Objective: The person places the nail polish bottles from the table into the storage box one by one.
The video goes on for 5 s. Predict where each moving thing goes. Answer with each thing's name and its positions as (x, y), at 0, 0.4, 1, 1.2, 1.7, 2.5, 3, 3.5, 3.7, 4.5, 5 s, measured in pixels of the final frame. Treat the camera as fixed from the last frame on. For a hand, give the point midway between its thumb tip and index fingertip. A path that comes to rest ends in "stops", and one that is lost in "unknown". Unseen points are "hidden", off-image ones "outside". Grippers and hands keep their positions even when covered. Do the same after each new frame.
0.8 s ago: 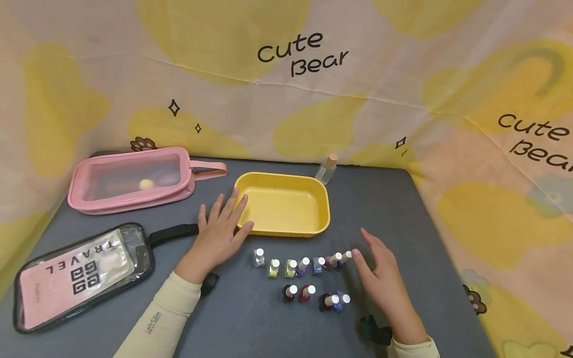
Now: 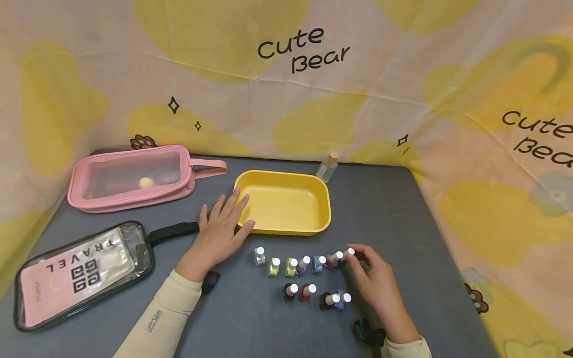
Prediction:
dark navy nail polish bottle: (345, 257) (359, 237) (287, 176) (277, 181) (265, 188) stops
mauve pink nail polish bottle: (334, 260) (334, 260) (334, 260) (334, 260) (334, 260) (334, 260) (334, 260) (334, 257) (333, 256) (290, 186) (277, 186)
right hand: (345, 252) (362, 228) (286, 169) (275, 173) (263, 181) (283, 162) (329, 219) (329, 254) (329, 253) (286, 183) (273, 181)

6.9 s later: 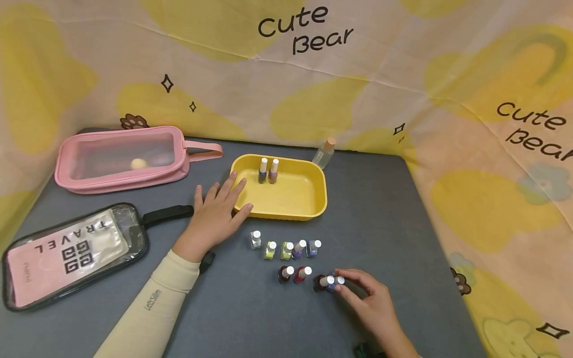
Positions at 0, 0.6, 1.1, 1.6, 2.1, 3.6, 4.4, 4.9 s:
light blue nail polish bottle: (336, 284) (337, 279) (345, 199) (293, 162) (285, 173) (282, 179) stops
right hand: (332, 282) (331, 275) (342, 195) (286, 159) (280, 168) (277, 174) (323, 201) (324, 265)

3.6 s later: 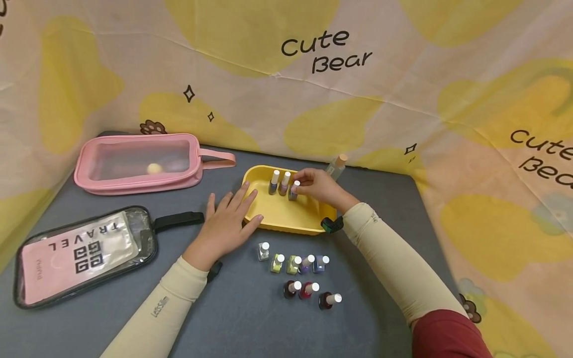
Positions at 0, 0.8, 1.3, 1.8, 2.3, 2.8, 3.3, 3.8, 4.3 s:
dark brown nail polish bottle: (329, 299) (329, 299) (329, 299) (330, 300) (331, 298) (329, 297) (346, 277) (349, 201) (324, 181)
right hand: (289, 185) (336, 215) (334, 280) (323, 298) (323, 298) (321, 299) (336, 275) (340, 199) (316, 178)

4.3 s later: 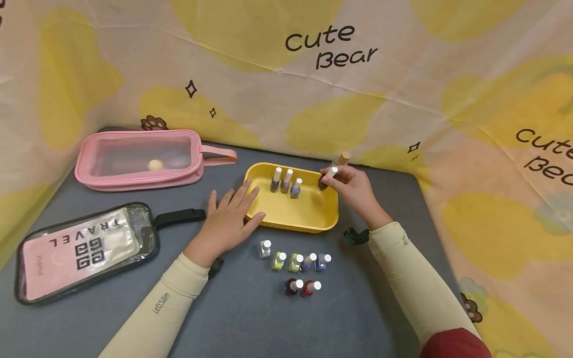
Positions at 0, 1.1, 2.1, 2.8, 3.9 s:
dark brown nail polish bottle: (327, 179) (307, 187) stops
right hand: (319, 176) (301, 186) (317, 171) (335, 232) (320, 258)

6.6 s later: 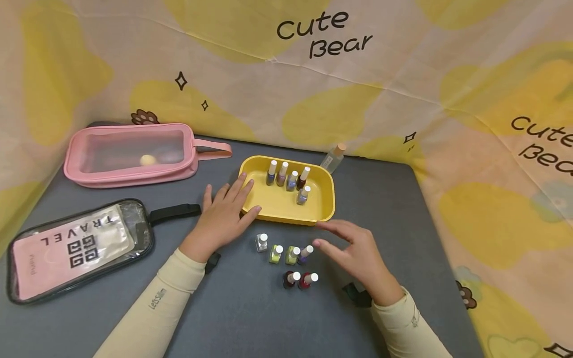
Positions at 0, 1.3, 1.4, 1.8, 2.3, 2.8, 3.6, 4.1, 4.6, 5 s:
red nail polish bottle: (308, 280) (308, 279) (309, 279) (320, 268) (328, 224) (302, 185) (294, 193) stops
right hand: (311, 235) (302, 282) (303, 281) (315, 270) (324, 225) (297, 184) (289, 192) (288, 190) (309, 181) (305, 232)

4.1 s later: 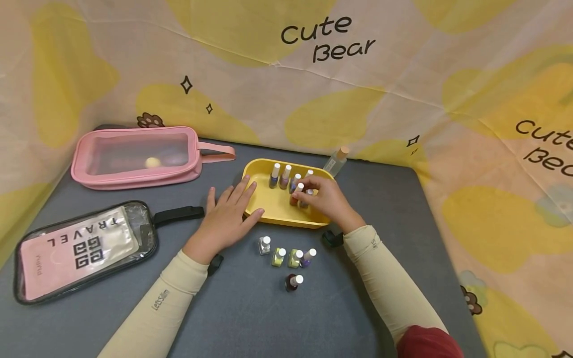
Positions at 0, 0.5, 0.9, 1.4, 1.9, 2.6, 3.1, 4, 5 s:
purple nail polish bottle: (308, 258) (308, 258) (308, 258) (308, 257) (313, 250) (314, 207) stops
right hand: (291, 192) (312, 184) (308, 235) (303, 254) (307, 249) (310, 205) (310, 205) (312, 243) (290, 280)

